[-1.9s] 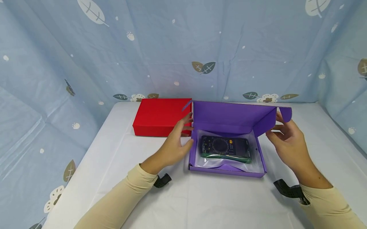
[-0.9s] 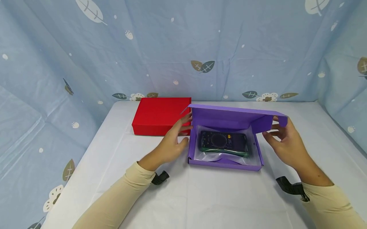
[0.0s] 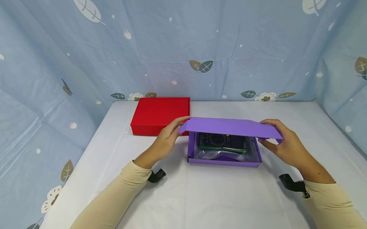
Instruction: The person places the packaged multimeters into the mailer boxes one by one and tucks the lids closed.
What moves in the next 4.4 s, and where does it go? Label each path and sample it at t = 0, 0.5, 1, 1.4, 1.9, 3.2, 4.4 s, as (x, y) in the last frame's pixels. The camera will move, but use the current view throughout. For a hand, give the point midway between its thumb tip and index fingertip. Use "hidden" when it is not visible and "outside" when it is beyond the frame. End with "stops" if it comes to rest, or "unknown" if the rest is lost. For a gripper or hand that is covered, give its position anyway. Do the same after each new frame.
left hand: (184, 123) (184, 126) (187, 130) (187, 132) (189, 136) (191, 144) (192, 148)
right hand: (262, 134) (261, 138) (262, 138) (261, 139) (257, 139) (254, 144) (252, 146)

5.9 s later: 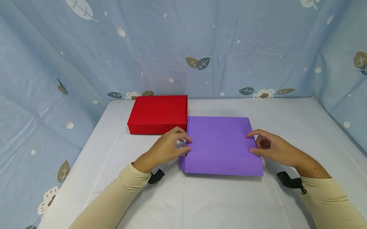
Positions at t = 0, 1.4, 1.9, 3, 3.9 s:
left hand: (189, 148) (186, 165) stops

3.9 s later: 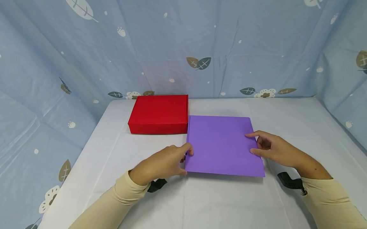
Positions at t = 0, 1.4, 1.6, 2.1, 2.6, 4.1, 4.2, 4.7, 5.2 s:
left hand: (187, 168) (192, 153) stops
right hand: (248, 145) (254, 157) (254, 162) (254, 164) (255, 163) (254, 163) (254, 162) (251, 158) (248, 158)

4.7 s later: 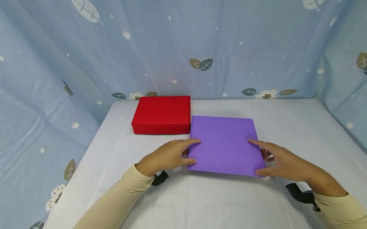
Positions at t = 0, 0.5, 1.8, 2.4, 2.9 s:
purple mailer box: (224, 145) (225, 144) (224, 140) (223, 138) (222, 127)
left hand: (197, 154) (196, 154) (196, 153) (194, 151) (194, 139)
right hand: (252, 157) (250, 157) (249, 157) (249, 153) (245, 141)

